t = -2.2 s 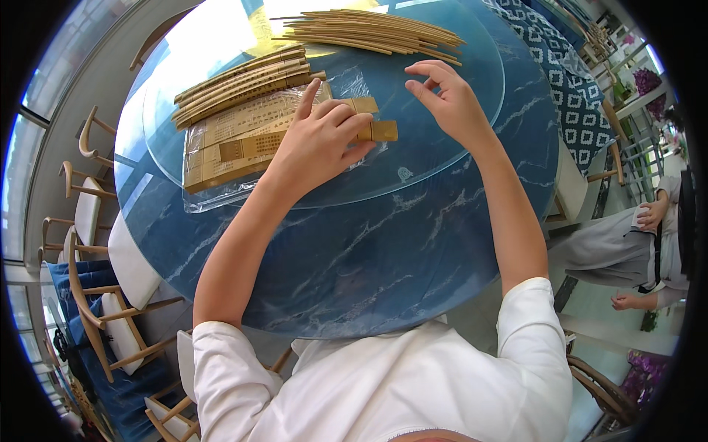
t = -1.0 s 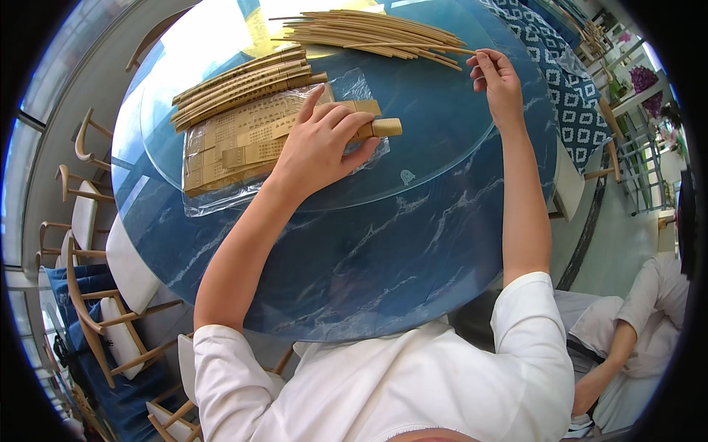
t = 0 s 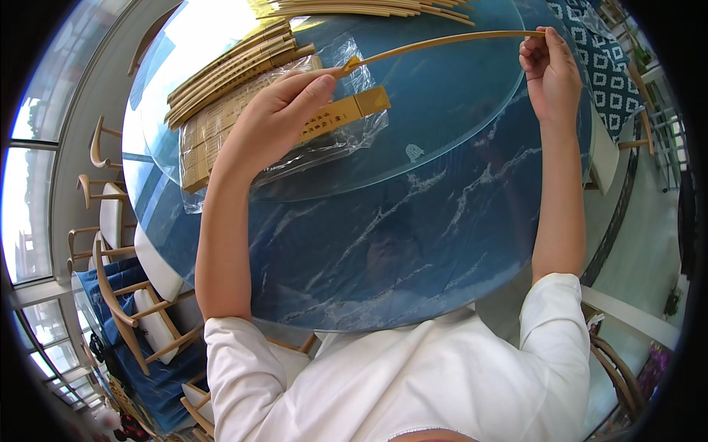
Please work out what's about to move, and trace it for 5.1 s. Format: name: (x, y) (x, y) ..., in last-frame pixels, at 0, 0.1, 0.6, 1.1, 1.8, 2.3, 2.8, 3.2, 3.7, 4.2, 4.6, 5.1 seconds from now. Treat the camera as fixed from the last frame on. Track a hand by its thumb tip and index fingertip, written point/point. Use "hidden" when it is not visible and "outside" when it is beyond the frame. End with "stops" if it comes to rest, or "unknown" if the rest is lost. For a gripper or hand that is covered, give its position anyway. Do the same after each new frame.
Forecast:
printed brown paper chopstick sleeve: (277, 110) (278, 110) (280, 115) (274, 149) (273, 147) (268, 151) (282, 126) (283, 131) (315, 166) (313, 178) (330, 186) (323, 181)
bamboo chopstick: (445, 40) (446, 39) (437, 45) (436, 41) (434, 36) (437, 37) (437, 35) (439, 36) (441, 37) (447, 44) (458, 58) (460, 58)
left hand: (330, 84)/(334, 77) (330, 84)/(335, 75) (328, 84)/(337, 78) (326, 86)/(330, 72) (320, 84)/(324, 66) (316, 81)/(322, 67) (314, 79)/(318, 64) (316, 78)/(322, 66) (313, 78)/(316, 61) (324, 95)/(334, 73) (341, 111)/(358, 88) (351, 114)/(368, 88)
right hand: (551, 34)/(535, 29) (549, 35)/(536, 31) (543, 32)/(529, 31) (547, 31)/(532, 30) (548, 32)/(535, 31) (554, 32)/(540, 33) (555, 33)/(542, 36) (564, 35)/(549, 37) (570, 37)/(553, 36) (574, 31)/(559, 42) (560, 27)/(553, 45) (560, 26)/(550, 44)

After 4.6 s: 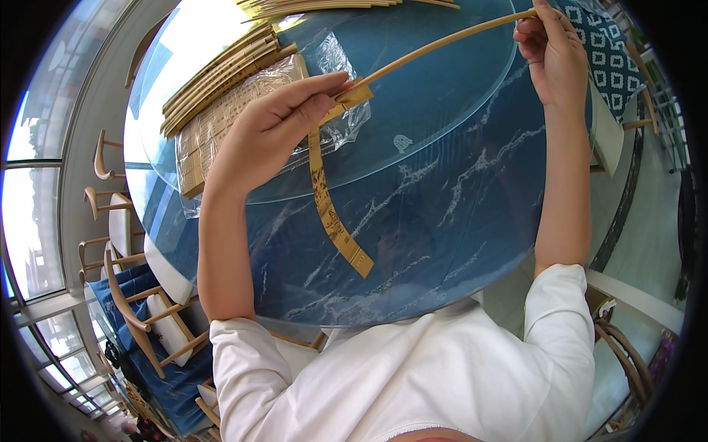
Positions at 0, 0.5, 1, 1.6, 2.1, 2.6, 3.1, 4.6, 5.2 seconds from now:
printed brown paper chopstick sleeve: (319, 182) (310, 178) (301, 202) (312, 211) (332, 223) (312, 219) (317, 219) (237, 155) (251, 149)
bamboo chopstick: (442, 42) (444, 42) (443, 60) (441, 65) (442, 72) (446, 75) (444, 80) (345, 99) (326, 117)
left hand: (324, 107)/(340, 82) (332, 109)/(349, 81) (352, 128)/(373, 116) (358, 131)/(388, 123) (364, 133)/(395, 128) (373, 139)/(381, 144) (377, 137)/(371, 144) (316, 121)/(312, 114) (333, 127)/(324, 127)
right hand: (546, 1)/(541, 20) (546, 0)/(537, 19) (533, 1)/(520, 14) (514, 8)/(501, 15) (516, 7)/(506, 17) (525, 5)/(514, 16) (515, 8)/(502, 20) (431, 84)/(424, 77) (417, 100)/(419, 94)

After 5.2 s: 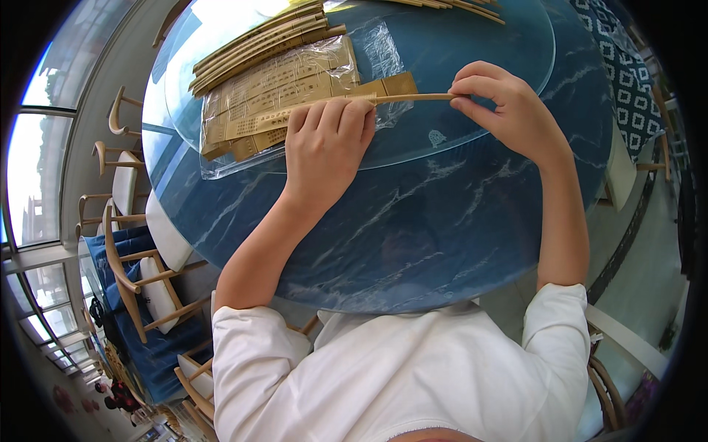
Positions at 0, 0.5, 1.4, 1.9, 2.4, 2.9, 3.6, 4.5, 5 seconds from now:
printed brown paper chopstick sleeve: (285, 118) (304, 124) (308, 125) (307, 126) (305, 128) (290, 125) (293, 126) (262, 123) (252, 117)
bamboo chopstick: (365, 101) (394, 108) (404, 112) hidden hidden hidden hidden hidden hidden
bamboo chopstick: hidden hidden hidden hidden hidden hidden hidden (460, 45) (444, 46)
left hand: (371, 111)/(363, 110) (383, 120)/(378, 116) (390, 127)/(387, 123) (396, 134)/(393, 125) (391, 135)/(388, 126) (378, 117)/(375, 112) (385, 118)/(377, 116) (329, 103)/(325, 94) (312, 91)/(308, 88)
right hand: (456, 101)/(458, 96) (432, 112)/(433, 102) (416, 125)/(418, 106) (410, 137)/(414, 117) (401, 143)/(406, 123) (465, 2)/outside (449, 8)/(450, 6) (590, 35)/(575, 38) (582, 37)/(565, 36)

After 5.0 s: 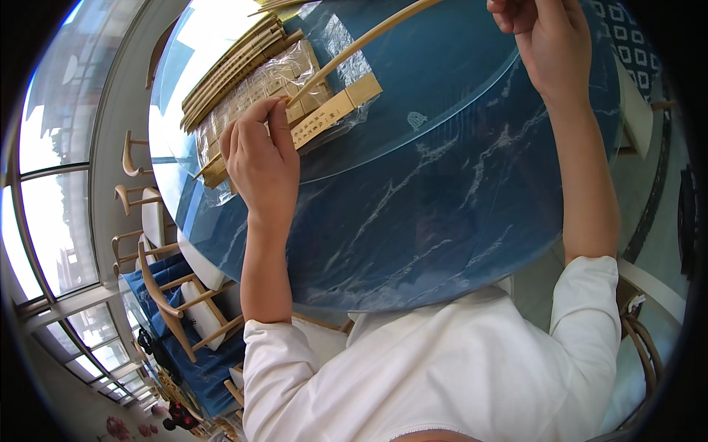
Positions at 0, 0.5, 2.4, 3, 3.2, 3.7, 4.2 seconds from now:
printed brown paper chopstick sleeve: (230, 147) (220, 147) (227, 155) (244, 155) (251, 154) (266, 156) (272, 156)
bamboo chopstick: (389, 22) (366, 18) (343, 51) (320, 91) (325, 92) (352, 98) hidden
left hand: (280, 106)/(275, 105) (249, 114)/(243, 113) (268, 115)/(263, 116) (305, 108)/(298, 107) (317, 105)/(307, 106) (341, 111)/(331, 106) (351, 115)/(343, 109)
right hand: outside outside outside (401, 70)/(392, 23) (404, 76)/(387, 28) (389, 113)/(360, 67) (379, 134)/(346, 83)

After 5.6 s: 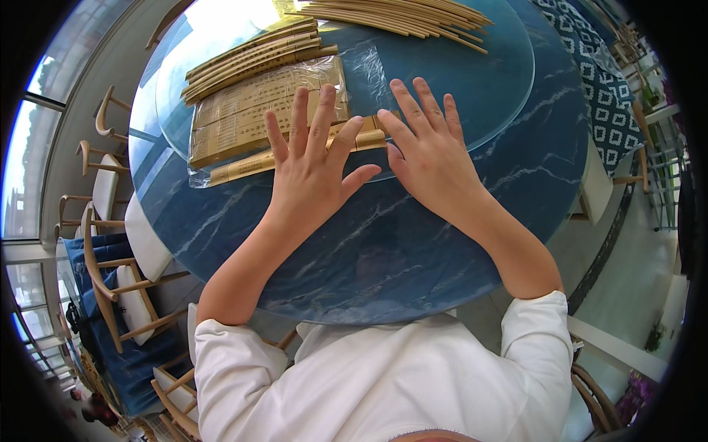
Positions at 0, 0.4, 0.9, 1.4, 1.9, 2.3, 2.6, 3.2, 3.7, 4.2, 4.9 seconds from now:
printed brown paper chopstick sleeve: (297, 154) (296, 155) (300, 154) (314, 149) (318, 147) (318, 145) (317, 145) (323, 143) (326, 146) (354, 139) (382, 121)
printed brown paper chopstick sleeve: (310, 141) (310, 141) (310, 141) (310, 141) (310, 141) (310, 141) (310, 141) (331, 128) (331, 134) (363, 124) (371, 119)
left hand: (370, 162)/(356, 124) (333, 161)/(323, 134) (326, 161)/(316, 140) (339, 155)/(327, 137) (341, 152)/(328, 135) (337, 147)/(329, 135) (336, 146)/(327, 134) (341, 148)/(332, 135) (349, 152)/(339, 136) (346, 155)/(333, 135) (334, 150)/(321, 131)
right hand: (393, 144)/(389, 122) (391, 146)/(388, 132) (380, 153)/(381, 132) (391, 146)/(405, 118) (393, 141)/(408, 127) (388, 143)/(403, 124) (387, 142)/(404, 124) (387, 143)/(390, 119) (391, 145)/(392, 135) (426, 125)/(429, 117) (453, 110)/(458, 94)

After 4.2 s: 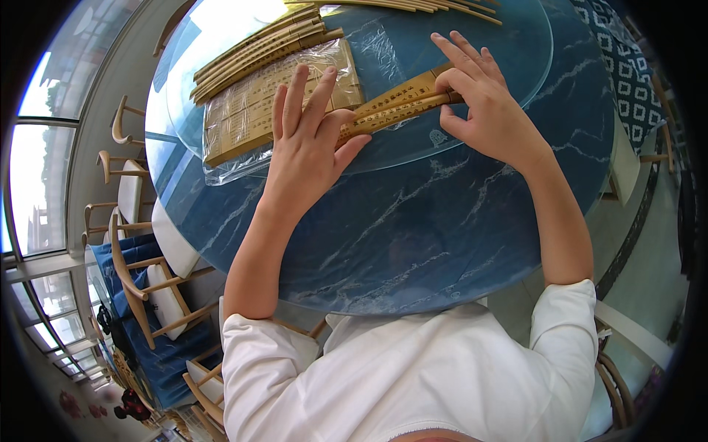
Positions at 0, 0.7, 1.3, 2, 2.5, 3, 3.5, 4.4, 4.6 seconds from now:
printed brown paper chopstick sleeve: (371, 123) (399, 102) (401, 105) (398, 105) (398, 106) (399, 107) (403, 106) (311, 73) (274, 58)
left hand: (364, 140)/(349, 120) (351, 136)/(336, 117) (351, 130)/(336, 102) (360, 138)/(336, 84) (353, 137)/(337, 120) (347, 137)/(335, 124) (343, 135)/(334, 121) (265, 104)/(258, 95) (238, 89)/(234, 81)
right hand: (446, 104)/(448, 94) (473, 86)/(476, 69) (469, 91)/(464, 59) (445, 127)/(457, 33) (456, 102)/(444, 58) (457, 99)/(454, 82) (460, 96)/(459, 85) (378, 57)/(384, 50) (328, 38)/(336, 29)

